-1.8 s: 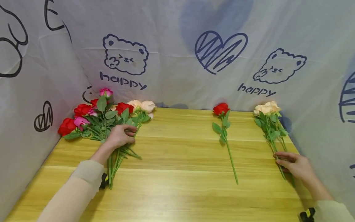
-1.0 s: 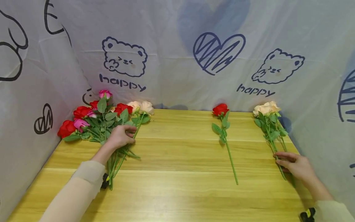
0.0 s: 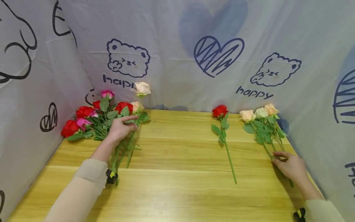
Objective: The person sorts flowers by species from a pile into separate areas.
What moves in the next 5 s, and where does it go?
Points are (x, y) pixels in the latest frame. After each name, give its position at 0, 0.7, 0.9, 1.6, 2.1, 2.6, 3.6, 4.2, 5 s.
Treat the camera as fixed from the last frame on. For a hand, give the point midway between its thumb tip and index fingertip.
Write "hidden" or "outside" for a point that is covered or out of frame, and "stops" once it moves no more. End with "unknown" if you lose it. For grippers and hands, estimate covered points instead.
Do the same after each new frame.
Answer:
pale cream rose with bare stem: (136, 123) (159, 119) (169, 122) (186, 132) (191, 130) (214, 127) (271, 138) (270, 140) (271, 141)
peach rose with leafy stem: (130, 129) (130, 129) (130, 129) (130, 129) (130, 129) (130, 129) (130, 129) (135, 132) (136, 132)
left hand: (139, 121) (160, 114) (169, 118) (186, 127) (189, 126) (182, 125) (136, 129) (136, 135) (137, 135)
right hand: (266, 153) (221, 135) (205, 138) (187, 151) (192, 150) (211, 147) (268, 152) stops

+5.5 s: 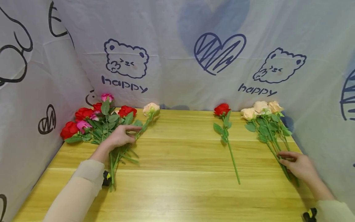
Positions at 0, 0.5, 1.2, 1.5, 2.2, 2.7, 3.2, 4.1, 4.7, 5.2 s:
peach rose with leafy stem: (138, 135) (141, 127) (163, 115) (176, 115) (190, 121) (193, 121) (207, 115) (274, 128) (276, 133) (276, 133)
left hand: (139, 133) (142, 124) (161, 116) (174, 118) (188, 123) (191, 122) (179, 119) (123, 125) (122, 131) (125, 133)
right hand: (271, 153) (271, 148) (229, 135) (206, 137) (190, 143) (194, 142) (208, 141) (269, 147) (273, 151) (273, 152)

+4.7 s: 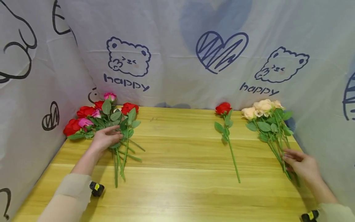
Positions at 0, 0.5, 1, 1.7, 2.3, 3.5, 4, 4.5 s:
short-stemmed pink rose: (112, 126) (113, 126) (114, 127) (114, 125) (120, 118) (171, 117) (178, 120) (179, 121)
long-stemmed pink rose: (113, 134) (113, 134) (113, 134) (111, 132) (113, 124) (150, 123) (155, 125) (156, 125)
left hand: (123, 129) (127, 131) (127, 127) (123, 128) (129, 121) (171, 125) (177, 127) (159, 123)
right hand: (275, 151) (274, 151) (278, 152) (278, 152) (272, 148) (183, 143) (180, 147) (181, 147)

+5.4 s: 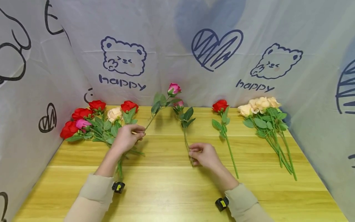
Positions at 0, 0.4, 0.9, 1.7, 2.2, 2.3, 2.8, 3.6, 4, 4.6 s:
short-stemmed pink rose: (184, 128) (191, 131) stops
long-stemmed pink rose: (147, 127) (141, 132) (140, 132) (162, 127) (170, 128) (171, 128) (181, 127) (191, 141) stops
left hand: (146, 131) (141, 134) (141, 132) (164, 127) (172, 129) (173, 128) (157, 127) (126, 133) (126, 136) (127, 137)
right hand: (187, 149) (193, 148) (194, 146) (169, 146) (172, 147) (173, 147) (184, 148) (193, 153) stops

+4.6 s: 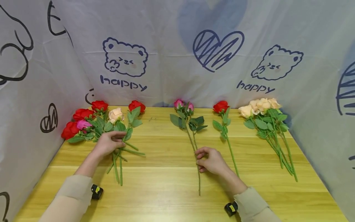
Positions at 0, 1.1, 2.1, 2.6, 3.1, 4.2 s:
red rose with leaves: (127, 135) (128, 123) (172, 121) (182, 121) (200, 120) (227, 136)
left hand: (128, 137) (131, 127) (175, 125) (183, 126) (176, 123) (122, 135)
right hand: (194, 156) (201, 140) (177, 144) (185, 144) (201, 142) (228, 154)

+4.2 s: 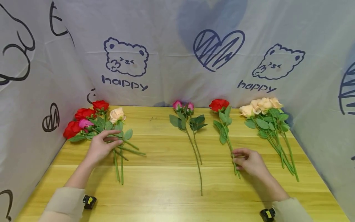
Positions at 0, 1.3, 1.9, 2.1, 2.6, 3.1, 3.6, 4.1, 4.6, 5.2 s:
long-stemmed red rose: (113, 139) (112, 140) (110, 140) (109, 136) (122, 126) (160, 121) (180, 122) (187, 122) (195, 123) (224, 129)
left hand: (123, 135) (117, 143) (115, 141) (114, 138) (127, 128) (163, 125) (183, 127) (188, 129) (182, 127) (135, 127)
right hand: (228, 154) (228, 154) (228, 155) (229, 153) (226, 139) (194, 141) (185, 147) (189, 148) (197, 148) (225, 152)

